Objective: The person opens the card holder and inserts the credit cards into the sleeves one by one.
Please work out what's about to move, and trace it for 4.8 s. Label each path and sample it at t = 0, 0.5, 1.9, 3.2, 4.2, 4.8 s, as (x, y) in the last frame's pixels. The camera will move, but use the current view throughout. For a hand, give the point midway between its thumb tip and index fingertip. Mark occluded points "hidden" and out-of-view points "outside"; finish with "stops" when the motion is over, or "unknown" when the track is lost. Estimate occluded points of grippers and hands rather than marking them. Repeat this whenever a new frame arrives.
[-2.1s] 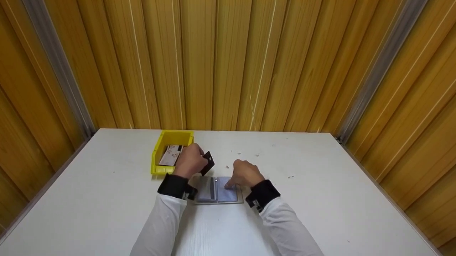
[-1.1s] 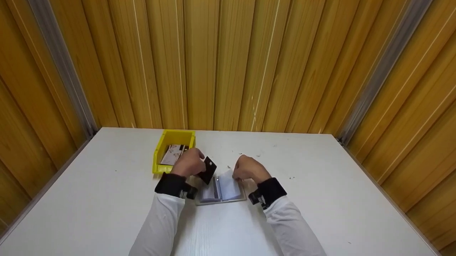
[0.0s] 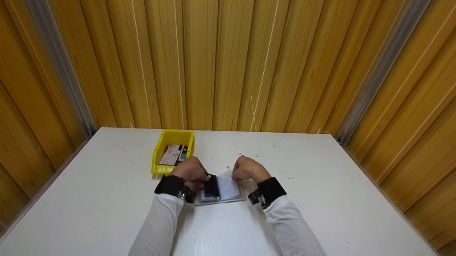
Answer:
dark brown credit card: (211, 186) (212, 186) (217, 186) (213, 186) (215, 187) (221, 186)
left hand: (211, 180) (214, 181) (220, 180) (215, 180) (218, 181) (221, 180)

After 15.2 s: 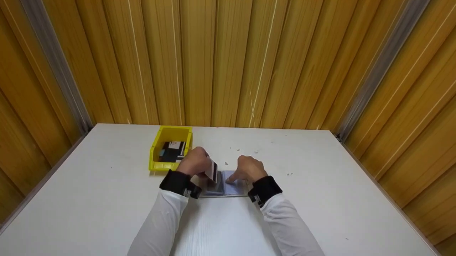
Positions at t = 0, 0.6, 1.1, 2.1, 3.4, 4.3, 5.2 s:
white card with magnetic stripe: (211, 171) (212, 177) (213, 178) (215, 180) (216, 182) (218, 181) (222, 180)
left hand: (212, 165) (214, 172) (215, 174) (217, 176) (219, 177) stops
right hand: (237, 181) (238, 179) (238, 176) (238, 172) (237, 172) (240, 174) (240, 174)

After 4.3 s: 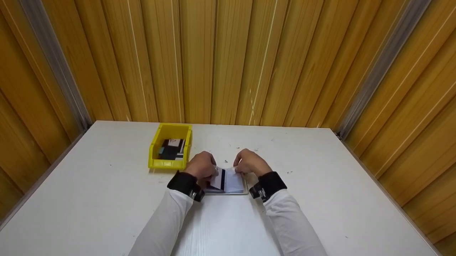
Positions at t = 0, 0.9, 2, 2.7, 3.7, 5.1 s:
white card with magnetic stripe: (217, 178) (221, 178) (225, 180) (225, 180) (230, 179) (234, 179)

